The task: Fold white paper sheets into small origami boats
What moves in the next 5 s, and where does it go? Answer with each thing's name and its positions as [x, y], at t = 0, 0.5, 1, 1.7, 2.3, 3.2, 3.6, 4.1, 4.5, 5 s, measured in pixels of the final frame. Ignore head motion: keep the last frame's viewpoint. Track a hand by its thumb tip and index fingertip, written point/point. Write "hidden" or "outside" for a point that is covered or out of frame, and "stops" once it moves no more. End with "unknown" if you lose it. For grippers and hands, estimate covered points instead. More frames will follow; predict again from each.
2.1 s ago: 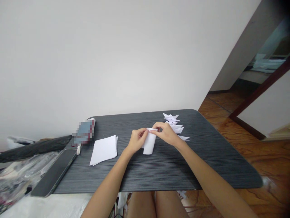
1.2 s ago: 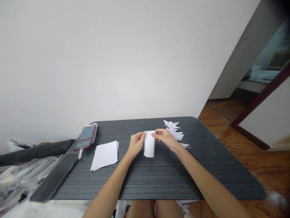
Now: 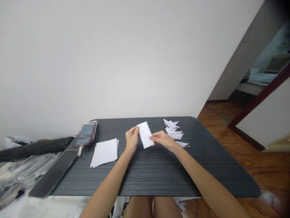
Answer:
folded white paper sheet: [145, 135] [139, 130] [142, 133] [150, 137] [151, 139] [154, 135] stops
left hand: [139, 127]/[141, 129] [131, 125]/[134, 126] [131, 126]/[132, 121] [152, 132]/[151, 133] [151, 133]/[153, 134] [147, 130]/[149, 130] [149, 130]/[151, 131] [149, 129]/[150, 133] [149, 131]/[150, 133] [150, 132]/[150, 134]
right hand: [149, 138]/[148, 141] [150, 140]/[148, 141] [146, 135]/[147, 142] [151, 133]/[153, 141] [153, 135]/[153, 139] [155, 131]/[152, 132] [156, 132]/[154, 133] [157, 133]/[154, 135] [158, 134]/[156, 137] [159, 135]/[158, 138]

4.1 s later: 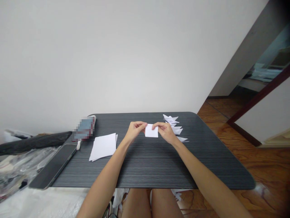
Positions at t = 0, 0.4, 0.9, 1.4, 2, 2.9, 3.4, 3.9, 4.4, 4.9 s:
left hand: [147, 124]/[149, 127] [148, 125]/[149, 128] [148, 126]/[149, 129] [148, 128]/[148, 131] [153, 132]/[152, 135] [150, 129]/[151, 129] [149, 129]/[153, 125] [148, 128]/[149, 128] [148, 127]/[149, 126] [149, 125]/[150, 125]
right hand: [155, 127]/[152, 130] [157, 129]/[154, 132] [158, 130]/[156, 133] [149, 129]/[149, 130] [152, 125]/[152, 127] [157, 123]/[154, 124] [153, 124]/[151, 124] [154, 124]/[151, 124] [154, 123]/[153, 124] [155, 122]/[157, 122]

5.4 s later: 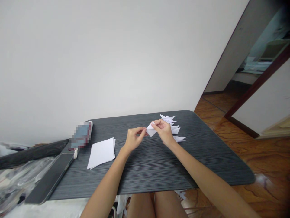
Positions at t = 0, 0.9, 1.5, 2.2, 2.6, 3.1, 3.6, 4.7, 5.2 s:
folded white paper sheet: [151, 129] [153, 131] [150, 132] [147, 133] [151, 124] [149, 130] [149, 131] [153, 134] [152, 134]
left hand: [147, 131]/[148, 132] [147, 131]/[148, 133] [148, 130]/[149, 133] [148, 130]/[147, 124] [138, 126]/[140, 119] [146, 130]/[149, 133] [143, 127]/[147, 135] [149, 133]/[150, 138] [149, 133]/[150, 140]
right hand: [152, 124]/[155, 125] [152, 125]/[155, 123] [149, 127]/[148, 126] [148, 130]/[147, 124] [153, 124]/[154, 123] [148, 130]/[146, 129] [152, 130]/[147, 130] [155, 133]/[148, 132] [152, 130]/[152, 132]

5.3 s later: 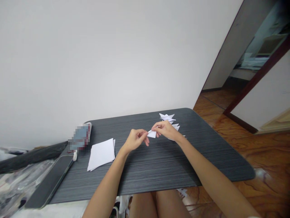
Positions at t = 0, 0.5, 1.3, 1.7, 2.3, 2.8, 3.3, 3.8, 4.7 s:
folded white paper sheet: [152, 134] [151, 131] [145, 128] [145, 129] [149, 131] stops
left hand: [149, 133]/[149, 141] [143, 130]/[146, 133] [145, 129]/[146, 126] [145, 130]/[145, 127] [151, 136]/[150, 127] [148, 132]/[148, 125] [148, 131]/[148, 125] stops
right hand: [152, 129]/[152, 132] [153, 125]/[153, 129] [147, 129]/[147, 127] [146, 130]/[147, 130] [148, 129]/[151, 129] [148, 129]/[145, 124] [148, 128]/[145, 123] stops

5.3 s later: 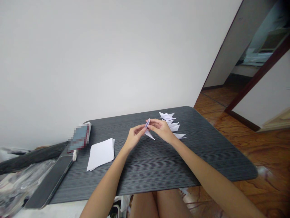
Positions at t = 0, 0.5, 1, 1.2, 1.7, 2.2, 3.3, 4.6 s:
left hand: [147, 129]/[149, 125] [146, 128]/[150, 130] [144, 127]/[149, 126] [141, 125]/[146, 126] [142, 126]/[147, 126] [142, 128]/[149, 129] [146, 131]/[147, 132] [145, 128]/[147, 128]
right hand: [148, 126]/[145, 122] [147, 127]/[145, 123] [155, 127]/[151, 124] [154, 128]/[146, 128] [150, 130]/[146, 127] [149, 130]/[147, 131] [148, 128]/[149, 123] [150, 124]/[152, 129]

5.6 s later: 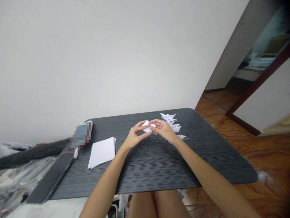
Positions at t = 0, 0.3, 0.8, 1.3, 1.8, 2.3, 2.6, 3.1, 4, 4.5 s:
folded white paper sheet: [149, 127] [147, 130] [149, 125] [149, 126] [148, 127] [148, 128] [148, 128] [151, 129] [150, 133] [150, 133]
left hand: [149, 135]/[152, 125] [148, 130]/[150, 127] [145, 128]/[146, 125] [143, 129]/[145, 129] [147, 132]/[151, 127] [148, 130]/[148, 128] [146, 128]/[146, 122] [149, 129]/[151, 126] [150, 130]/[150, 132] [151, 131]/[151, 133]
right hand: [150, 128]/[149, 124] [149, 133]/[147, 126] [151, 127]/[152, 125] [155, 127]/[154, 125] [153, 128]/[153, 127] [152, 128]/[153, 128] [152, 126]/[154, 127] [153, 126]/[157, 127] [150, 129]/[154, 129] [150, 130]/[154, 132]

